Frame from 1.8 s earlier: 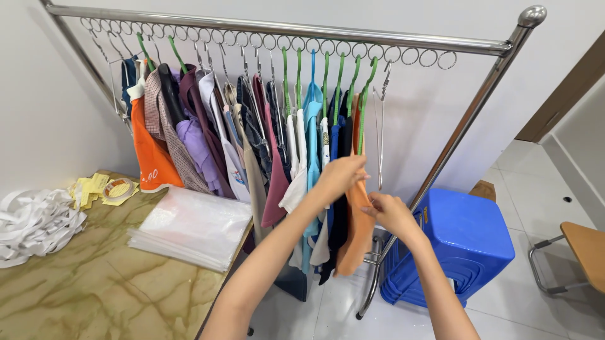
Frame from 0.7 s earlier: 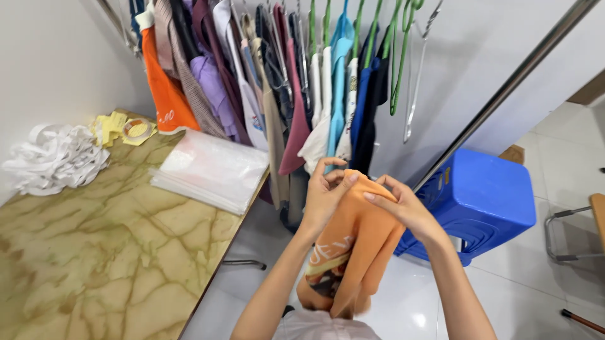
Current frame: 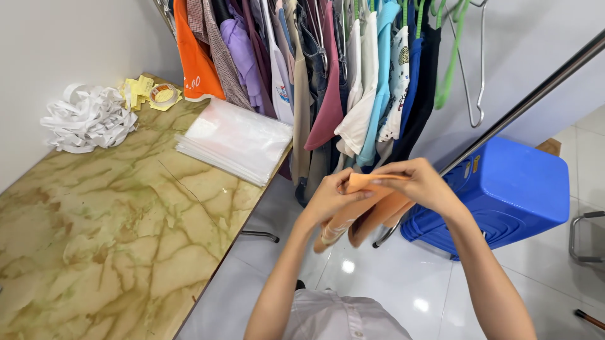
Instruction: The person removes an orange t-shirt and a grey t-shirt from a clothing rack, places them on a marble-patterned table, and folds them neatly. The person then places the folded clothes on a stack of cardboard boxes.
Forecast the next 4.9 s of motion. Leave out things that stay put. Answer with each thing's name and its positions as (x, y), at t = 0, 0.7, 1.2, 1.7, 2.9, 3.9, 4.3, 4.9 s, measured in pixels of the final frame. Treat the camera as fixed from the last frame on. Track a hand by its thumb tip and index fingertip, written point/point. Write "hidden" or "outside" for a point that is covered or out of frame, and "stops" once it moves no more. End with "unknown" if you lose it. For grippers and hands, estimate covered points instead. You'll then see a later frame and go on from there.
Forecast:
orange t-shirt: (364, 208) (351, 200) (341, 196) (351, 220) (355, 223) (361, 204) (331, 186) (246, 229)
left hand: (371, 197)/(359, 190) (277, 165)/(269, 165) (288, 162)/(290, 168) (356, 168)/(356, 181) (355, 179)/(363, 188) (372, 153)/(373, 147) (325, 139)/(324, 134) (195, 227)/(190, 225)
right hand: (375, 184)/(367, 175) (430, 159)/(429, 162) (422, 168)/(412, 172) (356, 176)/(344, 168) (363, 176)/(350, 176) (379, 195)/(380, 168) (387, 160)/(388, 167) (271, 180)/(283, 180)

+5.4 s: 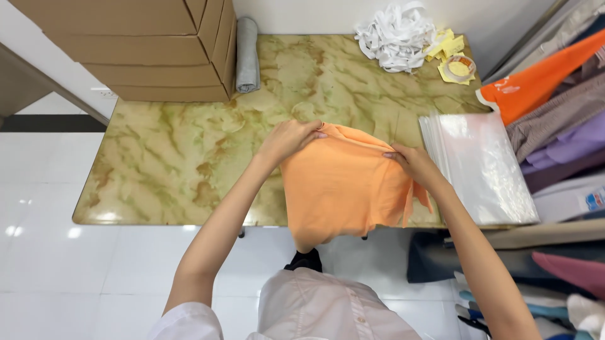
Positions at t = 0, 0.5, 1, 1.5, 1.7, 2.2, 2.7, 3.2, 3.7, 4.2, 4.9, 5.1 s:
orange t-shirt: (342, 186) (333, 172) (328, 172) (322, 169) (320, 174) (323, 180) (317, 168) (321, 184) (320, 185) (324, 194) (319, 185) (320, 190)
left hand: (321, 136)/(319, 133) (308, 97)/(311, 93) (320, 138)/(316, 126) (310, 139)/(310, 128) (286, 130)/(282, 123) (286, 131)/(284, 133) (282, 123)/(281, 116) (283, 142)/(283, 139) (293, 142)/(285, 129) (297, 156)/(305, 146) (294, 158)/(292, 139) (294, 163)/(296, 146)
right hand: (387, 156)/(394, 159) (367, 114)/(370, 113) (377, 156)/(411, 159) (326, 137)/(334, 138) (340, 146)/(353, 137) (343, 129)/(350, 131) (347, 112)/(351, 113) (355, 136)/(352, 137) (348, 145)/(348, 143) (342, 153)/(342, 141) (338, 146)/(337, 138) (334, 155)/(333, 143)

